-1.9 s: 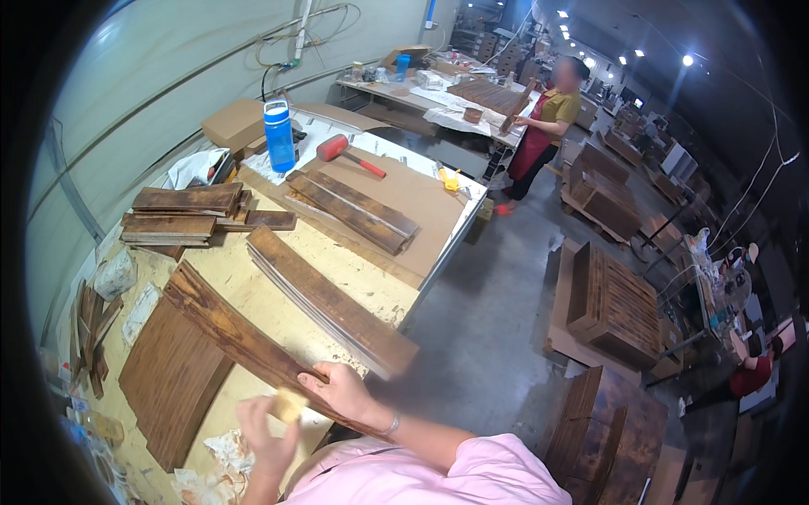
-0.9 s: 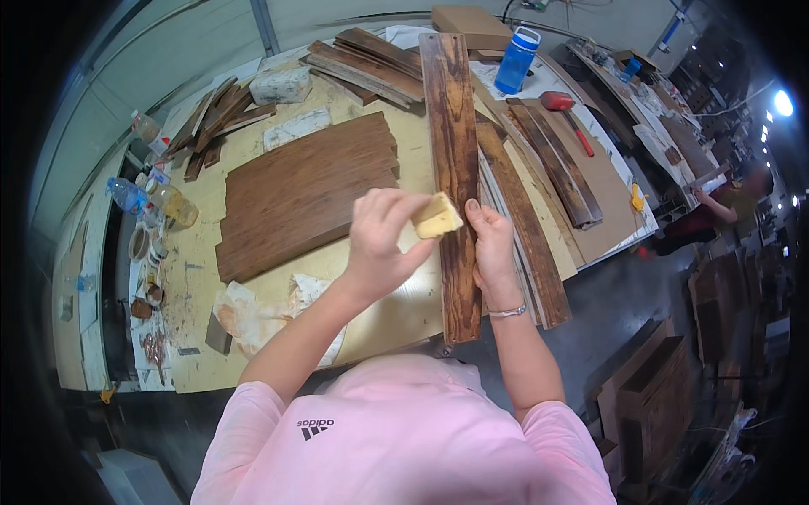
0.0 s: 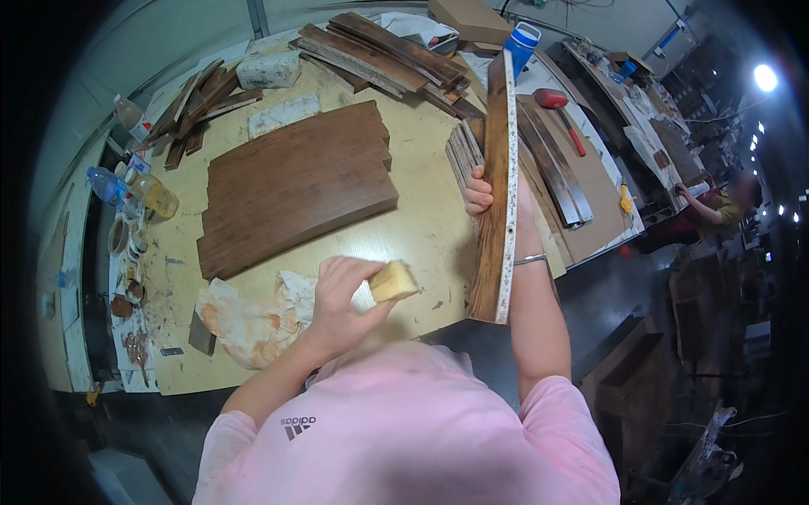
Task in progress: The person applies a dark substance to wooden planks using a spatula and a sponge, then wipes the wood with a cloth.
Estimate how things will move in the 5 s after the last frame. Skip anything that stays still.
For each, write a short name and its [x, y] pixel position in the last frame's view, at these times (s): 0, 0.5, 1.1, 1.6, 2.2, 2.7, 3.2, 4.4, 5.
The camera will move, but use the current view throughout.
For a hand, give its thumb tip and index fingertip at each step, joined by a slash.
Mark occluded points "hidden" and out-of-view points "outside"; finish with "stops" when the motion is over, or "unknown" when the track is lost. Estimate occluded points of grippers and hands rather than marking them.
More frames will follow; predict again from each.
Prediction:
dark wooden plank with bold grain: [498, 189] [447, 193] [421, 266] [447, 250] [438, 220] stops
dark wooden plank with small chip: [303, 235] [303, 235] [303, 235] [303, 235] [303, 235] [294, 239] [295, 242] [347, 265] [379, 256]
yellow sponge: [393, 282] [446, 233] [317, 125] [289, 264] [242, 297] [220, 323] [249, 307] [206, 258] [239, 204]
left hand: [390, 304]/[388, 274] [442, 266]/[444, 224] [328, 137]/[312, 119] [296, 275]/[284, 258] [248, 303]/[243, 292] [229, 326]/[226, 315] [259, 316]/[249, 305] [232, 268]/[212, 254] [267, 218]/[244, 200]
right hand: [496, 161]/[483, 174] [447, 187]/[427, 197] [439, 283]/[433, 315] [460, 244]/[462, 255] [342, 249]/[339, 226] [323, 247]/[317, 226] [323, 248]/[319, 235] [396, 283]/[416, 299] [424, 290]/[435, 308]

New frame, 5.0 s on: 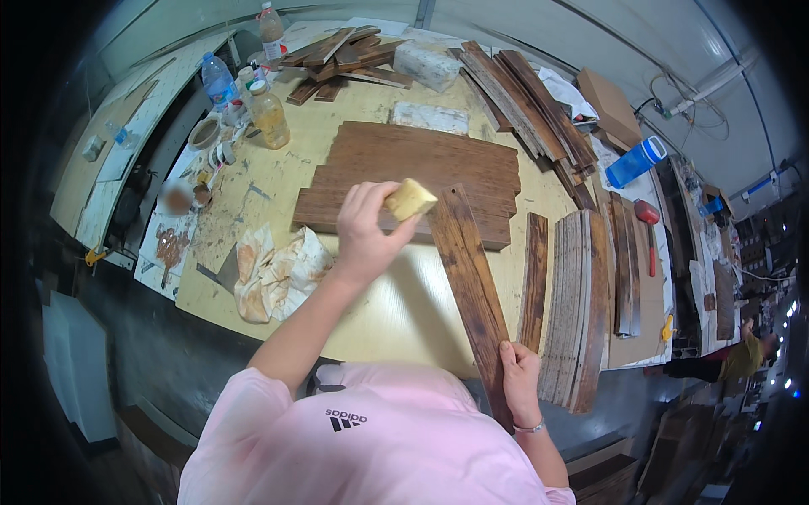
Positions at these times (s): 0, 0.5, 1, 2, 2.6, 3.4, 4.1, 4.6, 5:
dark wooden plank with small chip: [478, 297] [491, 280] [529, 244] [514, 261] [460, 283] [501, 236] [536, 238] [529, 238] [529, 234]
yellow sponge: [411, 199] [454, 218] [499, 269] [515, 293] [384, 154] [246, 219] stops
stained white cloth: [278, 273] [278, 273] [278, 273] [278, 273] [278, 273] [278, 272] [404, 245] [405, 252] [405, 252]
left hand: [408, 217]/[397, 190] [453, 244]/[445, 210] [487, 292]/[495, 259] [500, 309]/[508, 276] [389, 168]/[374, 151] [306, 278]/[306, 250] [450, 294]/[454, 257] [477, 314]/[486, 282] [474, 314]/[483, 286]
right hand: [503, 343]/[502, 361] [511, 323]/[510, 345] [544, 251]/[528, 264] [515, 249]/[492, 256] [476, 314]/[463, 342] [530, 221]/[486, 201] [562, 234]/[521, 222] [555, 236]/[513, 222] [557, 237]/[512, 222]

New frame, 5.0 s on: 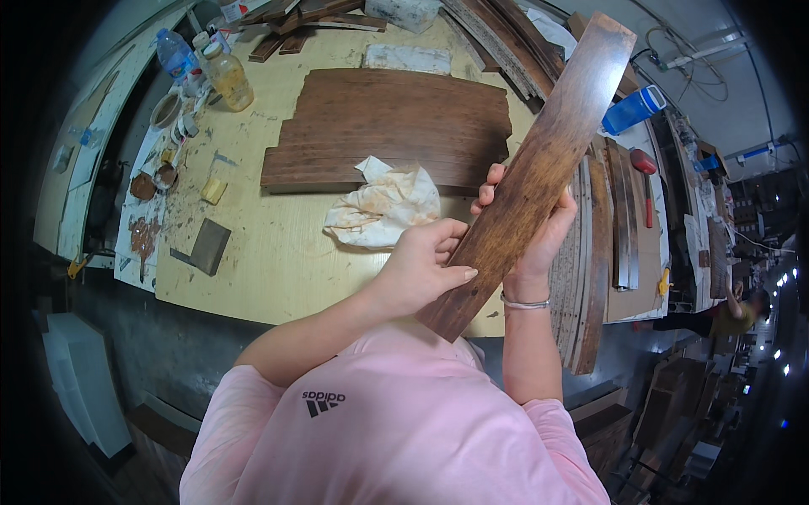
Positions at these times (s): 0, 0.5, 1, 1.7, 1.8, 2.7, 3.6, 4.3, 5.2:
dark wooden plank with small chip: [532, 183] [529, 188] [515, 196] [445, 189] [436, 185] [340, 175] [350, 207] [345, 212] [343, 217]
thin metal spatula blade: [181, 255] [181, 255] [181, 255] [181, 255] [181, 255] [181, 255] [201, 253] [328, 279] [329, 287]
left hand: [469, 275]/[478, 242] [475, 269]/[471, 246] [471, 280]/[472, 250] [426, 285]/[422, 252] [413, 281]/[412, 246] [216, 223]/[216, 215] [204, 267]/[206, 254] [315, 274]/[320, 266] [311, 279]/[316, 273]
right hand: [562, 186]/[509, 168] [556, 189]/[507, 169] [545, 189]/[495, 175] [471, 176]/[419, 183] [462, 169]/[408, 175] [363, 162]/[320, 171] [371, 184]/[332, 191] [368, 190]/[329, 203] [366, 199]/[328, 212]

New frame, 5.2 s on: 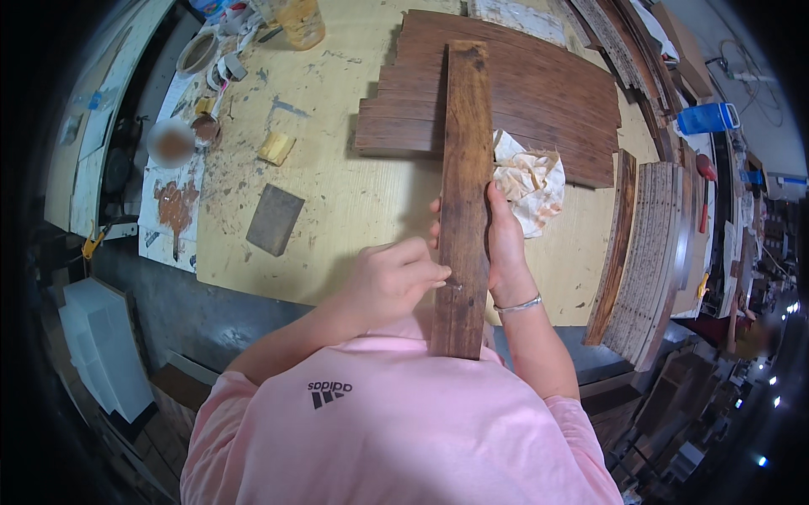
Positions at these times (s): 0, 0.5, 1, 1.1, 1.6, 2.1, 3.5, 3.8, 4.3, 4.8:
dark wooden plank with small chip: [466, 198] [466, 201] [468, 201] [468, 201] [467, 204] [466, 204] [485, 130] [493, 123] [490, 128] [487, 131]
yellow sponge: [276, 148] [276, 148] [276, 148] [276, 148] [276, 148] [276, 148] [281, 145] [368, 171] [439, 218] [443, 224]
thin metal spatula blade: [451, 283] [450, 291] [452, 287] [451, 288] [451, 293] [451, 299] [342, 205] stops
left hand: [434, 275]/[444, 271] [435, 289]/[443, 284] [436, 288]/[445, 279] [436, 290]/[444, 281] [435, 294]/[444, 287] [434, 298]/[442, 290] [284, 158]/[274, 134] [352, 186]/[356, 140] [418, 225]/[448, 192] [419, 234]/[450, 211]
right hand: [496, 182]/[447, 190] [496, 188]/[448, 195] [498, 188]/[447, 195] [498, 188]/[447, 195] [495, 192]/[448, 198] [496, 191]/[448, 199] [521, 127]/[457, 132] [524, 119]/[468, 120] [521, 121]/[465, 128] [514, 123]/[465, 129]

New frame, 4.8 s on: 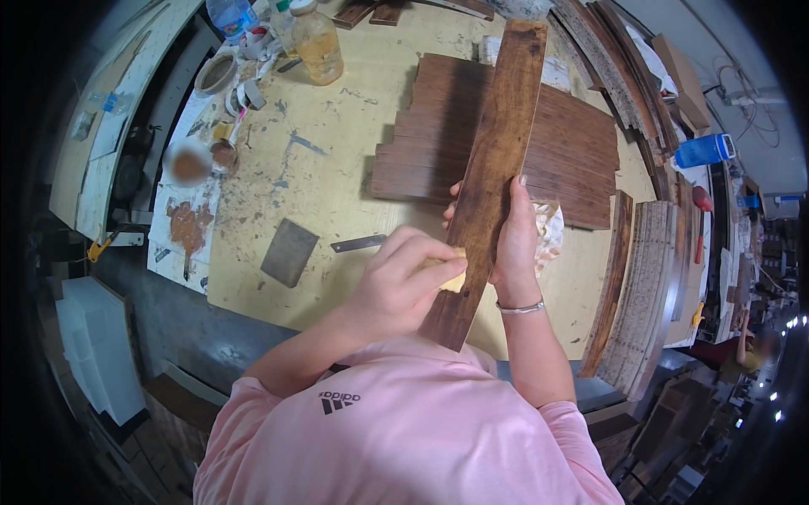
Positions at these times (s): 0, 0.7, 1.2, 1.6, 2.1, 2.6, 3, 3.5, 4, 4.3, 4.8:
yellow sponge: [453, 271] [440, 263] [435, 284] [418, 279] [408, 265] [169, 242] [181, 234] [268, 214] [407, 280] [413, 280] [414, 275]
left hand: [430, 279]/[459, 261] [425, 273]/[438, 243] [422, 287]/[441, 269] [418, 290]/[439, 278] [417, 278]/[421, 259] [182, 242]/[170, 239] [187, 238]/[178, 232] [272, 223]/[268, 210] [411, 295]/[406, 280] [415, 293]/[414, 281] [414, 290]/[414, 275]

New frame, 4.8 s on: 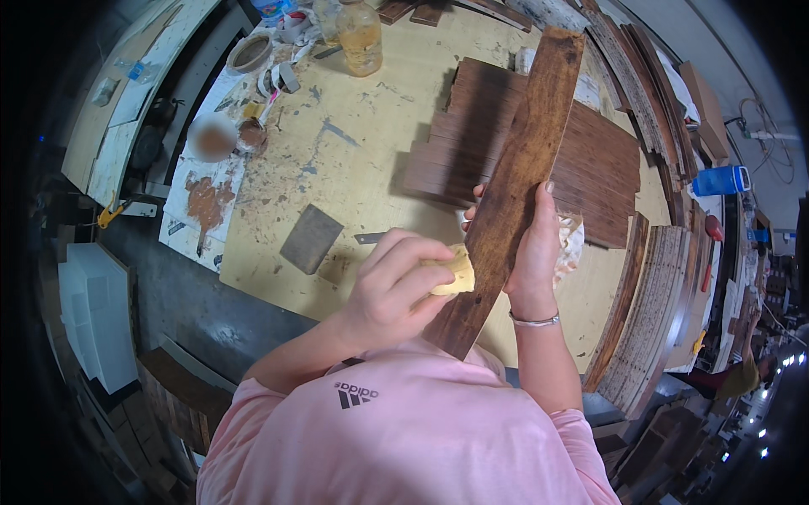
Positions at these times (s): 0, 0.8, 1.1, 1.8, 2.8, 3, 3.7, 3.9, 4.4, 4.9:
dark wooden plank with small chip: [513, 196] [513, 196] [515, 197] [513, 197] [512, 198] [513, 199] [530, 202] [533, 209] [594, 239] [626, 287]
yellow sponge: [455, 271] [455, 269] [449, 267] [448, 266] [450, 270] [453, 268] [241, 186] [219, 209] stops
stained white cloth: [569, 242] [569, 242] [569, 242] [569, 242] [569, 242] [569, 242] [569, 242] [569, 242] [517, 241] [555, 242]
left hand: [441, 288]/[446, 273] [443, 286]/[445, 273] [438, 287]/[440, 271] [435, 286]/[439, 270] [438, 285]/[438, 268] [443, 288]/[443, 271] [254, 198]/[241, 194] [227, 212]/[216, 212] [461, 253]/[468, 228] [532, 273]/[563, 261]
right hand: [547, 184]/[494, 182] [546, 186]/[495, 182] [545, 187]/[497, 185] [544, 187]/[497, 186] [542, 188]/[496, 186] [542, 188]/[494, 186] [558, 198]/[508, 191] [561, 200]/[515, 193] [623, 242]/[579, 225] [649, 291]/[619, 271]

